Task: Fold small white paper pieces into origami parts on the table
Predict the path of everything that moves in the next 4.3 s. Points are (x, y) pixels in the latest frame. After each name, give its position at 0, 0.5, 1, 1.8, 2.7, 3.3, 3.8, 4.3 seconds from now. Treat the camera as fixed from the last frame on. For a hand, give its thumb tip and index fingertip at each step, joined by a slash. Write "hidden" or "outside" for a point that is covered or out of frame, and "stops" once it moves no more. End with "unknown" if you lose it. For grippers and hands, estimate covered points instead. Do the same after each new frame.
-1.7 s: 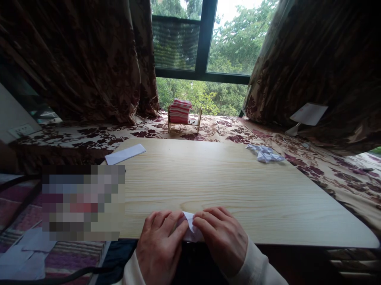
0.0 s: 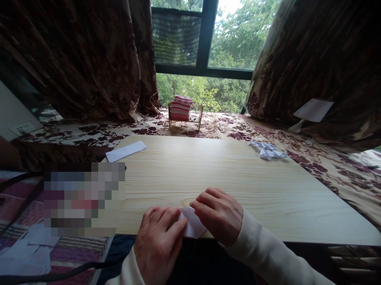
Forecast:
left hand: (179, 229)/(190, 223) (179, 229)/(190, 223) (179, 228)/(191, 214) (180, 227)/(190, 215) (180, 228)/(196, 215) (179, 231)/(195, 216) (183, 231)/(192, 212) (190, 227)/(194, 212)
right hand: (193, 207)/(191, 210) (193, 218)/(197, 229) (196, 218)/(198, 230) (197, 224)/(199, 235) (203, 236)/(195, 235) (206, 223)/(199, 215) (218, 225)/(210, 216) (206, 223)/(197, 212)

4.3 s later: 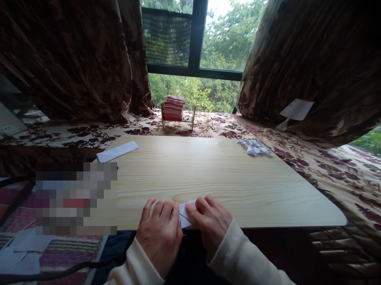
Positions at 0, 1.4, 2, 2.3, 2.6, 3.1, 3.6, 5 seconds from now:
small creased white origami paper: (186, 215) (186, 213) (181, 205) (179, 204) (180, 204) (179, 201) (186, 201) (185, 205)
left hand: (179, 218)/(183, 206) (184, 201)/(186, 211) (181, 193)/(184, 200) (180, 193)/(184, 198) (180, 193)/(184, 196) (179, 192)/(184, 195) (181, 196)/(182, 195) (180, 202)/(179, 204)
right hand: (194, 215)/(186, 205) (190, 195)/(190, 197) (189, 200)/(179, 199) (186, 201)/(176, 199) (186, 203)/(176, 200) (185, 205)/(175, 199) (188, 191)/(187, 194) (188, 195)/(186, 196)

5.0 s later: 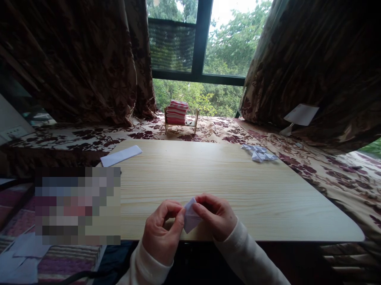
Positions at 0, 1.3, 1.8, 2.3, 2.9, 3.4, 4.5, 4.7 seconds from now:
small creased white origami paper: (191, 215) (194, 220) (190, 213) (189, 211) (187, 213) (184, 211) (176, 200) (184, 208)
left hand: (186, 212)/(185, 214) (190, 210)/(189, 220) (185, 205)/(185, 211) (191, 199)/(189, 207) (190, 196)/(189, 201) (184, 190)/(184, 197) (176, 187)/(176, 190) (185, 191)/(186, 194)
right hand: (193, 204)/(191, 206) (197, 201)/(196, 210) (194, 201)/(191, 209) (195, 200)/(196, 210) (192, 202)/(192, 211) (191, 202)/(192, 211) (198, 195)/(194, 202) (191, 199)/(189, 200)

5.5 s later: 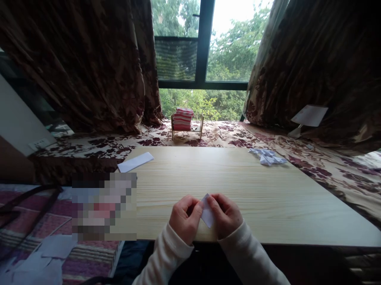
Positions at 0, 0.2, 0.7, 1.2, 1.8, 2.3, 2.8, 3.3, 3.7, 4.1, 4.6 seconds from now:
small creased white origami paper: (207, 211) (208, 218) (207, 208) (211, 210) (213, 211) (212, 212) (212, 211) (212, 216) (209, 195) (210, 197) (212, 199)
right hand: (208, 198)/(206, 204) (203, 201)/(203, 210) (210, 193)/(210, 202) (212, 191)/(210, 201) (213, 196)/(212, 202) (214, 197)/(212, 201) (214, 197)/(213, 200) (214, 196)/(213, 208) (215, 191)/(212, 200) (216, 194)/(209, 198) (219, 192)/(215, 204)

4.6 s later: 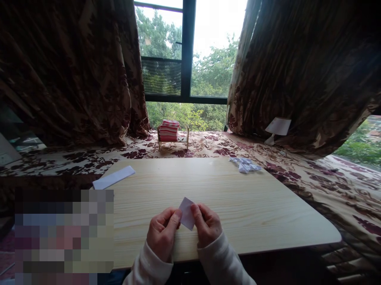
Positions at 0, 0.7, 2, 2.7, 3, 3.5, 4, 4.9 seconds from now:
small creased white origami paper: (187, 214) (188, 209) (184, 211) (181, 210) (179, 208) (175, 202) (183, 222) (187, 226)
left hand: (182, 211)/(183, 224) (186, 214)/(190, 207) (180, 206)/(182, 207) (181, 203)/(183, 206) (179, 202)/(181, 203) (172, 201)/(174, 205) (177, 214)/(183, 194) (181, 209)/(186, 204)
right hand: (193, 205)/(191, 219) (190, 213)/(188, 196) (190, 211)/(184, 212) (195, 207)/(192, 200) (191, 214)/(188, 208) (198, 216)/(197, 217) (200, 216)/(201, 215) (197, 209)/(200, 194)

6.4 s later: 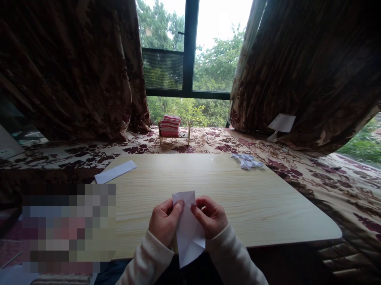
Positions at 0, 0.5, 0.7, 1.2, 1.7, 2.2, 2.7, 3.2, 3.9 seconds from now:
small creased white origami paper: (188, 228) (189, 229) (189, 230) (188, 231) (188, 233) (191, 235) (192, 241) (193, 242) (195, 244)
left hand: (185, 202)/(187, 203) (181, 211)/(181, 215) (181, 209)/(179, 217) (183, 208)/(181, 214) (182, 209)/(180, 214) (183, 227)/(189, 224) (184, 226)/(189, 217) (186, 228)/(191, 222) (189, 232)/(194, 224)
right hand: (191, 207)/(192, 209) (194, 210)/(195, 213) (192, 212)/(192, 213) (192, 211)/(193, 213) (193, 219)/(189, 217) (193, 217)/(191, 219) (196, 225)/(188, 220) (200, 222)/(191, 219) (199, 224)/(192, 222)

